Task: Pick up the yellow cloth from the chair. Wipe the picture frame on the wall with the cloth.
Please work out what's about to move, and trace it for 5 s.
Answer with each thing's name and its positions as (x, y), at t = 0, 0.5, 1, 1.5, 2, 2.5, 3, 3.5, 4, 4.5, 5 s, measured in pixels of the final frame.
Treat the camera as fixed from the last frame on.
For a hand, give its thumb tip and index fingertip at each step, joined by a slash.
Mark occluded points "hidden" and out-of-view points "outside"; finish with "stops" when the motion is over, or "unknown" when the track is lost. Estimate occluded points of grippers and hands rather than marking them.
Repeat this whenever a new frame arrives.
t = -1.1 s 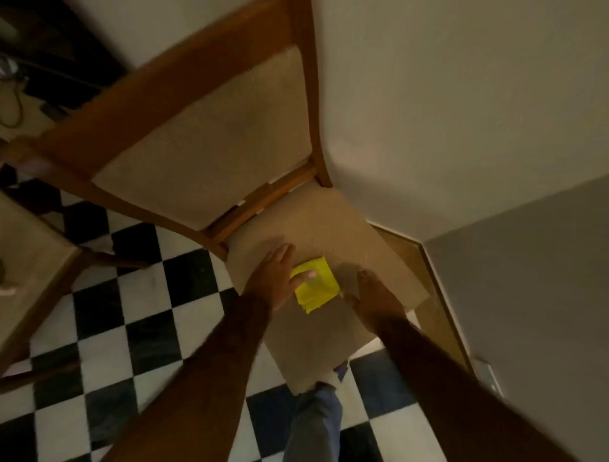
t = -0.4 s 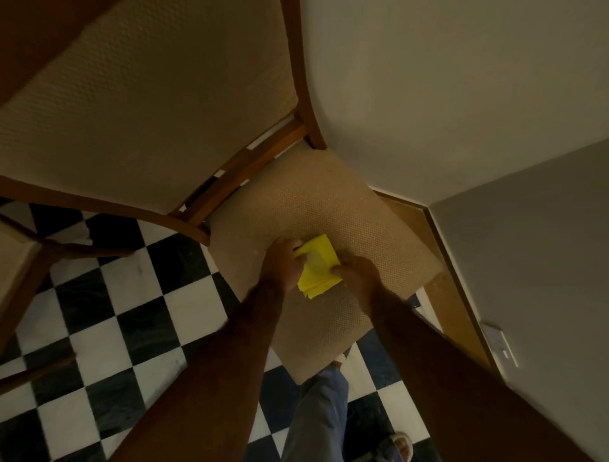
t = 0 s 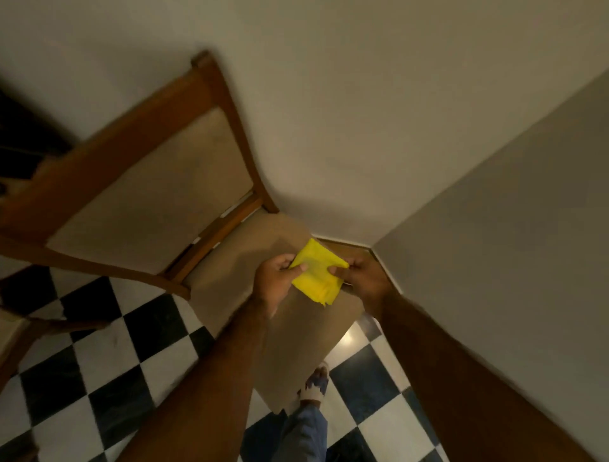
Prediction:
folded yellow cloth: (319, 271) outside hidden hidden hidden hidden hidden hidden hidden hidden hidden
left hand: (308, 267)/(304, 263) (591, 176)/(561, 153) unknown
right hand: (334, 270)/(336, 263) outside unknown

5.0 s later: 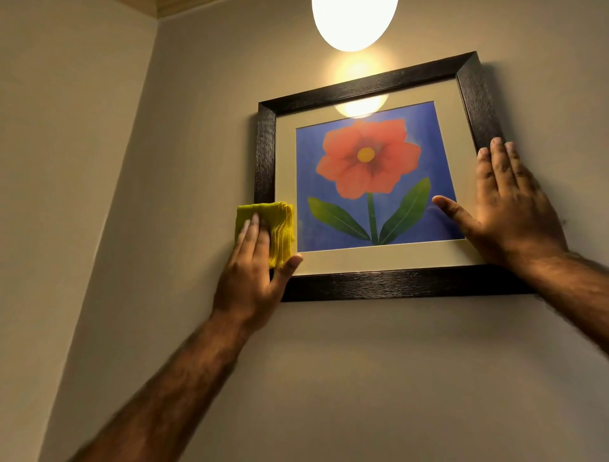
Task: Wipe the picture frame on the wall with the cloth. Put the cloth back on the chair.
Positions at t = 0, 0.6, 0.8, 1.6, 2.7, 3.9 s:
folded yellow cloth: (266, 234) (263, 234) (264, 233) (167, 292) hidden hidden
left hand: (288, 242)/(266, 221) (253, 223)/(239, 194) (246, 226)/(241, 211) (132, 291)/(131, 274) unknown
right hand: (442, 198)/(494, 148) (456, 193)/(489, 156) (455, 196)/(483, 158) (174, 315)/(186, 309) unknown

